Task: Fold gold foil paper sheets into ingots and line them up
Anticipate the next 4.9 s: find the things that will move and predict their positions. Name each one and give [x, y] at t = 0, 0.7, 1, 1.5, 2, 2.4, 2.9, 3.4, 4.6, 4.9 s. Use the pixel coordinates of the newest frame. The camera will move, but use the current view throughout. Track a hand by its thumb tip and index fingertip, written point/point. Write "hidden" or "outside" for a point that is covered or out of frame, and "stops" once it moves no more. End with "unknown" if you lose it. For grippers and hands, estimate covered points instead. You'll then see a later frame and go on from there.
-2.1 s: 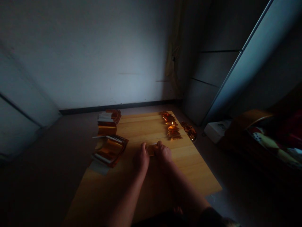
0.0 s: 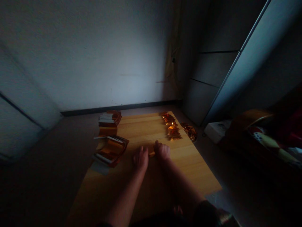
left hand: [146, 152]/[147, 150] [146, 152]/[148, 151] [147, 152]/[148, 150] [149, 154]/[148, 149] [147, 156]/[147, 148] [141, 158]/[147, 148] [149, 157]/[148, 147] [149, 157]/[147, 147] [144, 148]/[144, 152] [145, 147]/[143, 151]
right hand: [157, 145]/[157, 145] [154, 153]/[155, 145] [157, 153]/[157, 145] [160, 148]/[160, 143] [159, 153]/[157, 143] [160, 153]/[158, 143] [159, 153]/[155, 146] [157, 152]/[155, 143] [155, 145]/[156, 145] [155, 144]/[157, 145]

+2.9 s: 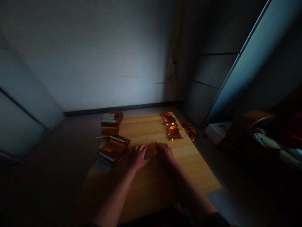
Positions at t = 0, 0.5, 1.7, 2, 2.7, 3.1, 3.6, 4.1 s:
left hand: [150, 157]/[149, 147] [150, 157]/[148, 147] [145, 148]/[145, 152] [146, 147]/[144, 151] [145, 147]/[143, 150] [145, 148]/[144, 149] [145, 148]/[147, 148] [144, 148]/[146, 148]
right hand: [160, 153]/[156, 146] [158, 152]/[156, 143] [156, 145]/[157, 146] [156, 144]/[158, 145] [157, 144]/[158, 144] [157, 144]/[158, 144] [156, 144]/[156, 145] [153, 144]/[156, 143]

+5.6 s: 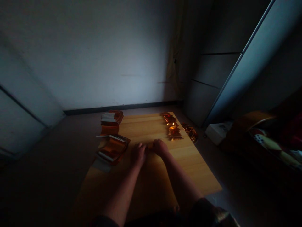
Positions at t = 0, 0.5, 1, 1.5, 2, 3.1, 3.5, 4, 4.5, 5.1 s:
left hand: [146, 149]/[147, 148] [145, 149]/[148, 148] [140, 151]/[148, 147] [142, 150]/[145, 143] [141, 151]/[145, 149] [144, 152]/[146, 153] [143, 149]/[144, 151] stops
right hand: [151, 148]/[153, 146] [154, 149]/[154, 146] [159, 146]/[157, 142] [154, 147]/[155, 142] [156, 149]/[154, 145] [155, 151]/[154, 151] [157, 147]/[157, 149] [158, 147]/[158, 148] [158, 147]/[159, 146] [154, 148]/[155, 148]

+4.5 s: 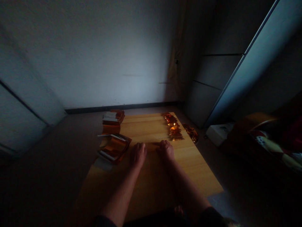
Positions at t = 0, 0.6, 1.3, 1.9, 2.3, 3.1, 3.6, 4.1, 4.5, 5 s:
gold foil paper sheet: [152, 147] [152, 148] [151, 147] [152, 147] [149, 148] [149, 148] [150, 147] [145, 148] [150, 148] [151, 148]
right hand: [159, 148]/[160, 147] [155, 148]/[155, 149] [158, 149]/[156, 149] [163, 145]/[159, 144] [154, 147]/[152, 147] [155, 148]/[155, 145] [159, 145]/[156, 143] [144, 148]/[149, 147] [155, 150]/[156, 148] [155, 153]/[156, 153]

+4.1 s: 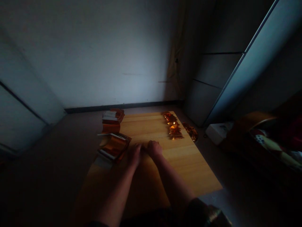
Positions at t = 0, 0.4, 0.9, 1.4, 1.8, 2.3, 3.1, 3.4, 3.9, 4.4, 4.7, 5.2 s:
gold foil paper sheet: [145, 147] [150, 146] [151, 147] [150, 148] [151, 148] [151, 151] [151, 151] [151, 153] [151, 154] stops
right hand: [144, 146]/[149, 145] [155, 148]/[156, 146] [155, 151]/[156, 151] [160, 150]/[158, 145] [159, 151]/[156, 149] [158, 153]/[156, 153] [155, 149]/[154, 141] [153, 146]/[153, 142] [153, 152]/[152, 152] [152, 153]/[152, 152] [157, 154]/[156, 151] [153, 153]/[152, 155]

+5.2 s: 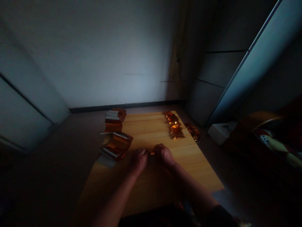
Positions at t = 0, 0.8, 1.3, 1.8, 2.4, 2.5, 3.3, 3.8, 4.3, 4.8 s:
left hand: [148, 155]/[150, 153] [147, 158]/[153, 153] [147, 157]/[153, 153] [147, 158]/[153, 153] [146, 159]/[153, 153] [146, 158]/[153, 153] [147, 157]/[153, 152] [149, 156]/[153, 153] [148, 163]/[152, 155] [149, 164]/[154, 157]
right hand: [155, 152]/[153, 154] [159, 156]/[157, 153] [159, 154]/[156, 151] [160, 158]/[157, 151] [158, 161]/[155, 151] [157, 161]/[155, 151] [161, 157]/[158, 152] [158, 157]/[157, 156] [159, 153]/[157, 152] [158, 152]/[158, 153]

